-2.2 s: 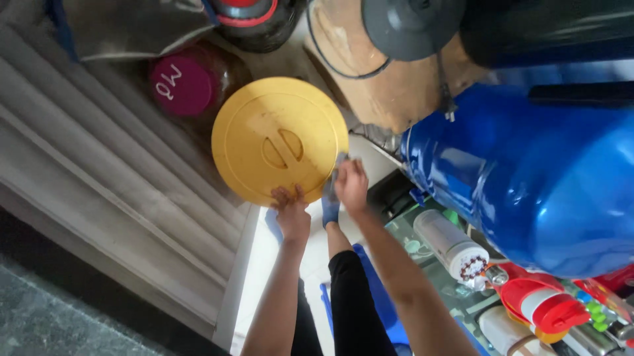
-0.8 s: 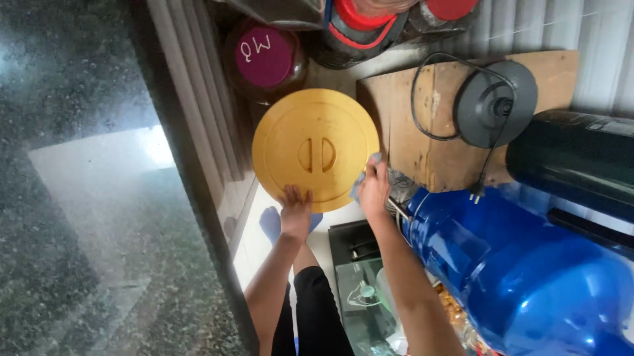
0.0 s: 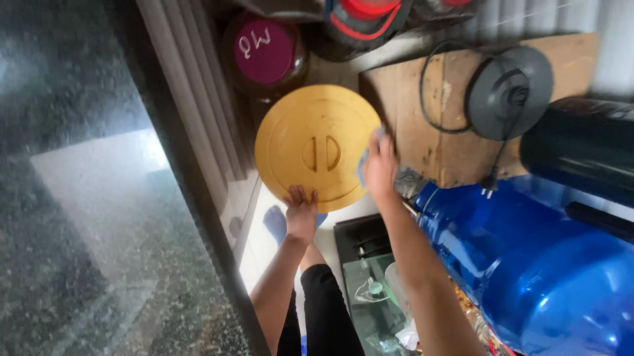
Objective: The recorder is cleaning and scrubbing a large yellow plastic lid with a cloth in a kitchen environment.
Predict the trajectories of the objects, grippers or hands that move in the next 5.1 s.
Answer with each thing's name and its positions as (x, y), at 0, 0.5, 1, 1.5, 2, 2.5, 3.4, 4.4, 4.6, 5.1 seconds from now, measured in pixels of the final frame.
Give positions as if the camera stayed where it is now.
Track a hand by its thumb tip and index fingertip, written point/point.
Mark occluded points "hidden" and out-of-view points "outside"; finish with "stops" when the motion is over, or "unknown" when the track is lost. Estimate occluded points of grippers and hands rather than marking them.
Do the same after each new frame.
large yellow plastic lid: (320, 148) (322, 151) (315, 155) (317, 151) (321, 156) (323, 158) (325, 160) (325, 155) (320, 157) (326, 142)
small grey-blue cloth: (368, 158) (368, 160) (358, 137) (351, 133) (321, 125) (324, 119) (310, 116) (267, 140) (262, 189) (277, 168)
left hand: (310, 206)/(314, 190) (311, 209)/(314, 191) (310, 214)/(312, 195) (309, 214)/(312, 194) (310, 215)/(314, 197) (312, 214)/(314, 195) (310, 218)/(314, 198) (308, 215)/(308, 197) (311, 213)/(311, 196) (303, 217)/(308, 205)
right hand: (372, 150)/(376, 124) (367, 151)/(368, 128) (357, 134)/(353, 112) (351, 125)/(349, 105) (333, 109)/(328, 101) (328, 110)/(328, 95) (319, 101)/(321, 92) (274, 140)/(272, 128) (262, 184)/(258, 170) (281, 169)/(274, 153)

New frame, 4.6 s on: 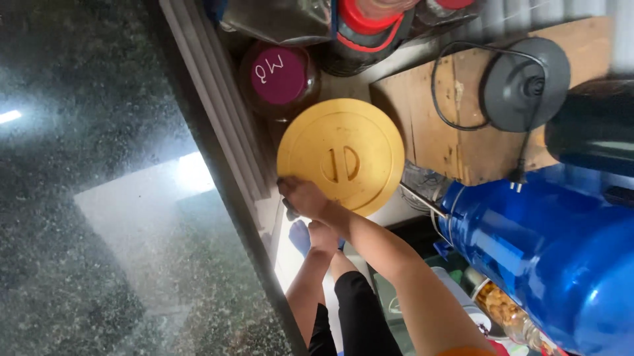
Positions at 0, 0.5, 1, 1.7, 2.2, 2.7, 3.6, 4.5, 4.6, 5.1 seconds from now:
large yellow plastic lid: (341, 161) (346, 146) (347, 142) (351, 145) (346, 144) (343, 142) (348, 143) (347, 137) (347, 135) (350, 143)
small grey-blue cloth: (287, 200) (301, 177) (331, 185) (325, 184) (386, 161) (364, 189) (366, 170) (366, 179) (357, 172) (346, 177)
left hand: (338, 218)/(336, 202) (330, 224)/(334, 211) (320, 204)/(320, 203) (324, 204)/(321, 203) (319, 201)/(315, 201) (316, 201)/(313, 201) (321, 200)/(317, 201) (318, 196)/(313, 194) (320, 196)/(314, 194) (320, 208)/(318, 209)
right hand: (287, 195)/(281, 182) (305, 178)/(296, 163) (330, 188)/(326, 178) (322, 200)/(324, 186) (382, 177)/(379, 176) (363, 207)/(362, 197) (374, 175)/(374, 167) (375, 166)/(380, 159) (363, 158)/(369, 151) (341, 158)/(362, 133)

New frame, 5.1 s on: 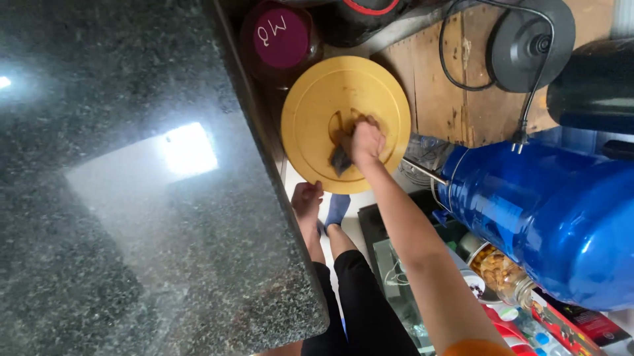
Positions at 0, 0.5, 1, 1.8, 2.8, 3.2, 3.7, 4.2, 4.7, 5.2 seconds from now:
large yellow plastic lid: (346, 125) (337, 136) (324, 228) outside outside outside outside outside outside outside
small grey-blue cloth: (342, 156) (345, 168) (339, 227) outside outside outside outside outside outside outside
left hand: (316, 185)/(314, 189) (319, 213)/(311, 214) (283, 350)/outside outside outside outside outside outside outside outside
right hand: (337, 138)/(357, 116) (338, 145)/(351, 131) (326, 201)/(346, 175) outside outside outside outside outside outside outside

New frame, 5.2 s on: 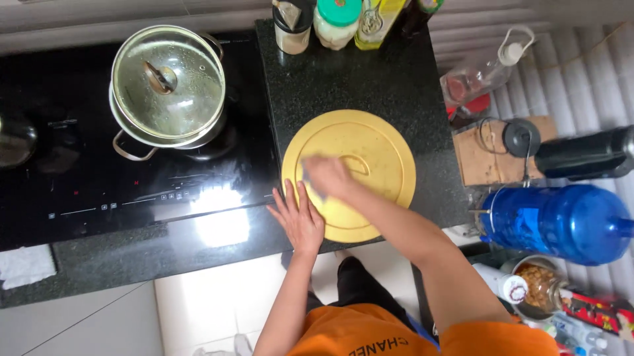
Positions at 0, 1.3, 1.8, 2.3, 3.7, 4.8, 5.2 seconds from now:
large yellow plastic lid: (349, 176) (347, 171) (364, 195) (362, 195) (354, 193) (340, 245) hidden
small grey-blue cloth: (312, 179) (314, 179) (390, 193) (374, 209) (373, 160) hidden hidden
left hand: (308, 202)/(301, 180) (305, 200)/(297, 178) (314, 196)/(319, 170) (356, 202)/(347, 178) (350, 196)/(338, 174) outside outside
right hand: (308, 170)/(308, 161) (316, 170)/(311, 159) (390, 184)/(393, 173) (382, 223)/(383, 206) (379, 162)/(386, 152) (246, 314)/(239, 305) outside

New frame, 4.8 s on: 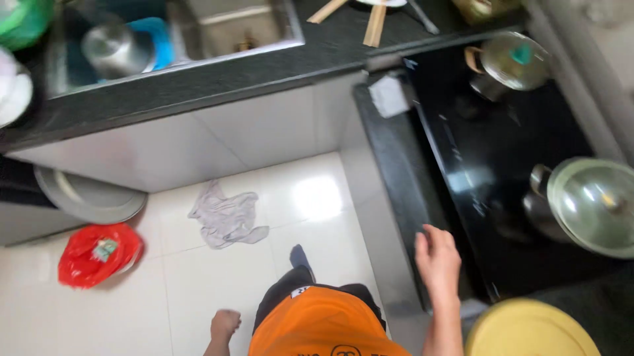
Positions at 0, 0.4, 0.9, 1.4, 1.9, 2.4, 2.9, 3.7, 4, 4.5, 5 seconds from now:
left hand: (238, 317)/(240, 325) (212, 188)/(212, 192) (179, 102)/(186, 105) (163, 88)/(167, 87) (188, 13)/(192, 15) outside/(247, 7) outside outside outside outside outside
right hand: (425, 236)/(430, 229) (296, 121)/(299, 116) outside outside outside outside outside outside outside outside outside

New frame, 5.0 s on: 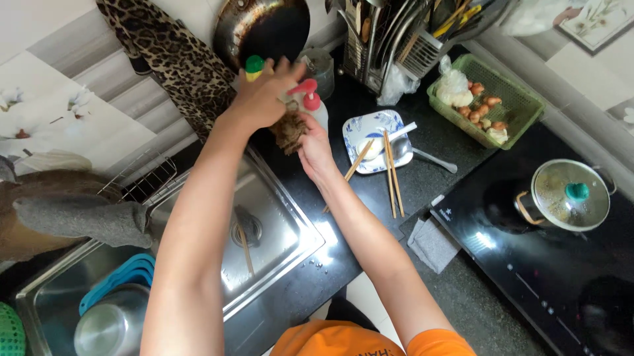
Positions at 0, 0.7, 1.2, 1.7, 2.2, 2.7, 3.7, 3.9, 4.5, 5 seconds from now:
brown scrubbing pad: (288, 130) (403, 263) outside outside outside outside outside outside outside outside
left hand: (271, 107)/(304, 75) (307, 268)/(310, 254) outside outside outside outside outside outside outside outside
right hand: (295, 138)/(294, 107) (408, 276)/(411, 250) outside outside outside outside outside outside outside outside

